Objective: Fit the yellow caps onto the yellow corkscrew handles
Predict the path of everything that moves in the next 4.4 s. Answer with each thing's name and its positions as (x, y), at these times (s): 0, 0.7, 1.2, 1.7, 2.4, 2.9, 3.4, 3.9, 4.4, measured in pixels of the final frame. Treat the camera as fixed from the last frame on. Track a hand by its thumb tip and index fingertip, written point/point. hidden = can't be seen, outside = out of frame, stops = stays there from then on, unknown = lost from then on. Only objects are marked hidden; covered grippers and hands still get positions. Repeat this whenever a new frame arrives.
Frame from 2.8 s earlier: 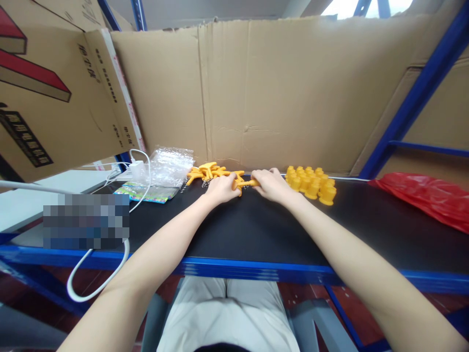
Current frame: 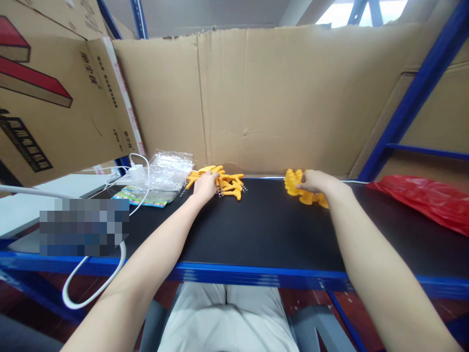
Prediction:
left hand: (212, 181)/(219, 177) (213, 187)/(220, 176) (204, 183)/(206, 176) (205, 185)/(206, 181) (164, 175)/(146, 164) (159, 176)/(139, 170) (210, 176)/(212, 167) (214, 188)/(222, 181) (213, 187)/(217, 184)

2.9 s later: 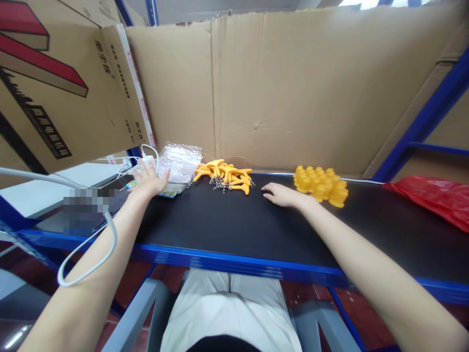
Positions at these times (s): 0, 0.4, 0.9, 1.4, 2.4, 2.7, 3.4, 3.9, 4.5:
yellow corkscrew: hidden hidden hidden hidden (219, 170) (225, 176) (232, 181) (237, 181) (238, 181)
yellow plastic cap: hidden hidden hidden hidden hidden hidden (266, 182) (256, 181) (258, 181)
left hand: (169, 168)/(150, 161) (219, 169)/(220, 160) (222, 182)/(230, 175) (221, 181)/(225, 178) (223, 175)/(223, 171) (230, 180)/(226, 175) (234, 185)/(231, 181) (238, 184)/(236, 181) (237, 184)/(235, 180)

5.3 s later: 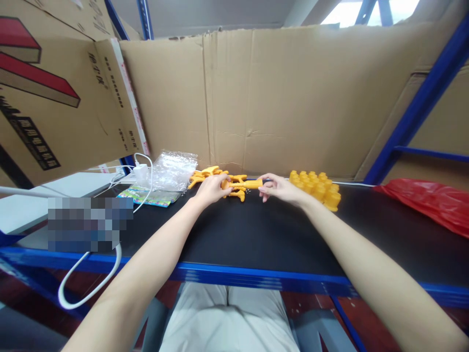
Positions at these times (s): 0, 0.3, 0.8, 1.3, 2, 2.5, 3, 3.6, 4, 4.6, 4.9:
right hand: (258, 188)/(259, 182) (259, 175)/(259, 191) (256, 180)/(261, 187) (256, 177)/(255, 187) (255, 186)/(256, 179) (255, 186)/(257, 182) (256, 181)/(258, 190) (256, 178)/(258, 190) (256, 178)/(258, 189) (256, 182)/(254, 181) (255, 186)/(254, 183)

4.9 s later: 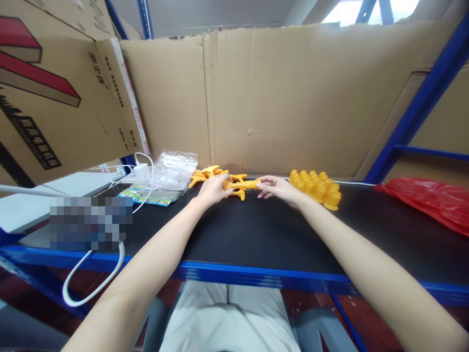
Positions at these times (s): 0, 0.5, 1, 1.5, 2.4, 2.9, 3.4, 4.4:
yellow corkscrew: (232, 185) (238, 177) (268, 179) stops
yellow plastic cap: (252, 184) (258, 177) (276, 184) (280, 186) (280, 186) (280, 186) (280, 186) hidden
yellow corkscrew: hidden hidden hidden hidden (222, 178) (224, 171) (232, 185) (233, 183)
yellow plastic cap: hidden hidden hidden hidden hidden (296, 189) (285, 190) (259, 191)
left hand: (233, 188)/(231, 182) (237, 190)/(234, 170) (234, 194)/(236, 183) (235, 199)/(239, 192) (232, 187)/(234, 187) (227, 174)/(227, 174) (237, 180)/(234, 173) (232, 182)/(232, 175)
right hand: (256, 185)/(255, 182) (260, 177)/(262, 175) (276, 186)/(275, 183) (278, 187)/(277, 183) (279, 184)/(282, 181) (294, 186)/(297, 183) unknown

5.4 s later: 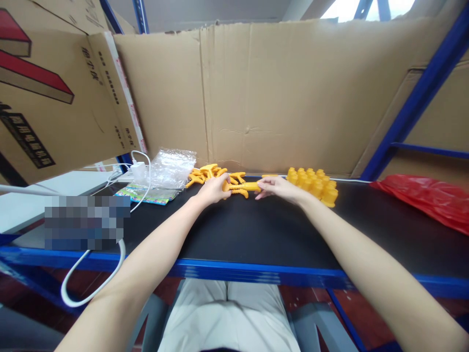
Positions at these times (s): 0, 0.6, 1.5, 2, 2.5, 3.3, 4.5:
yellow corkscrew: (232, 186) (232, 185) (232, 186) (232, 185) (232, 185) (265, 163) (271, 174)
yellow plastic cap: (252, 186) (252, 184) (252, 185) (252, 184) (252, 185) (282, 165) (275, 182)
left hand: (230, 193)/(230, 185) (232, 192)/(230, 184) (232, 192)/(230, 184) (232, 192)/(230, 184) (232, 191)/(229, 183) (234, 191)/(235, 174) (230, 198)/(236, 193)
right hand: (255, 185)/(256, 187) (255, 191)/(257, 183) (254, 180)/(258, 189) (255, 178)/(259, 189) (255, 178)/(256, 189) (277, 164)/(285, 165) (270, 186)/(274, 180)

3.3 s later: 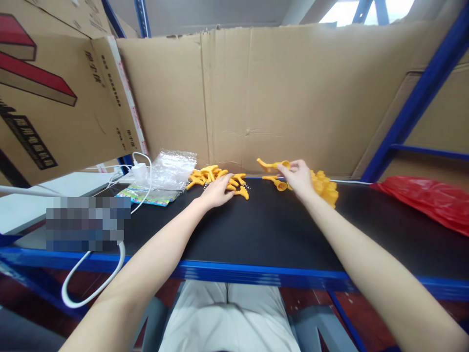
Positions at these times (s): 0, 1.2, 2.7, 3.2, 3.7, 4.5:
yellow corkscrew: (265, 164) (271, 175) (270, 175) (265, 177) stops
yellow plastic cap: (282, 166) (275, 183) (273, 182) (270, 183) stops
yellow plastic cap: hidden hidden hidden (293, 177) (292, 181) (284, 192)
left hand: (235, 193)/(236, 175) (230, 199)/(237, 195) (237, 197)/(241, 196) (231, 199)/(246, 194) (232, 200)/(247, 199) (230, 205)/(232, 199)
right hand: (277, 165)/(285, 166) (270, 188)/(275, 181) (275, 183)/(277, 186) (274, 184)/(274, 186) (291, 175)/(288, 171) (283, 187)/(287, 185)

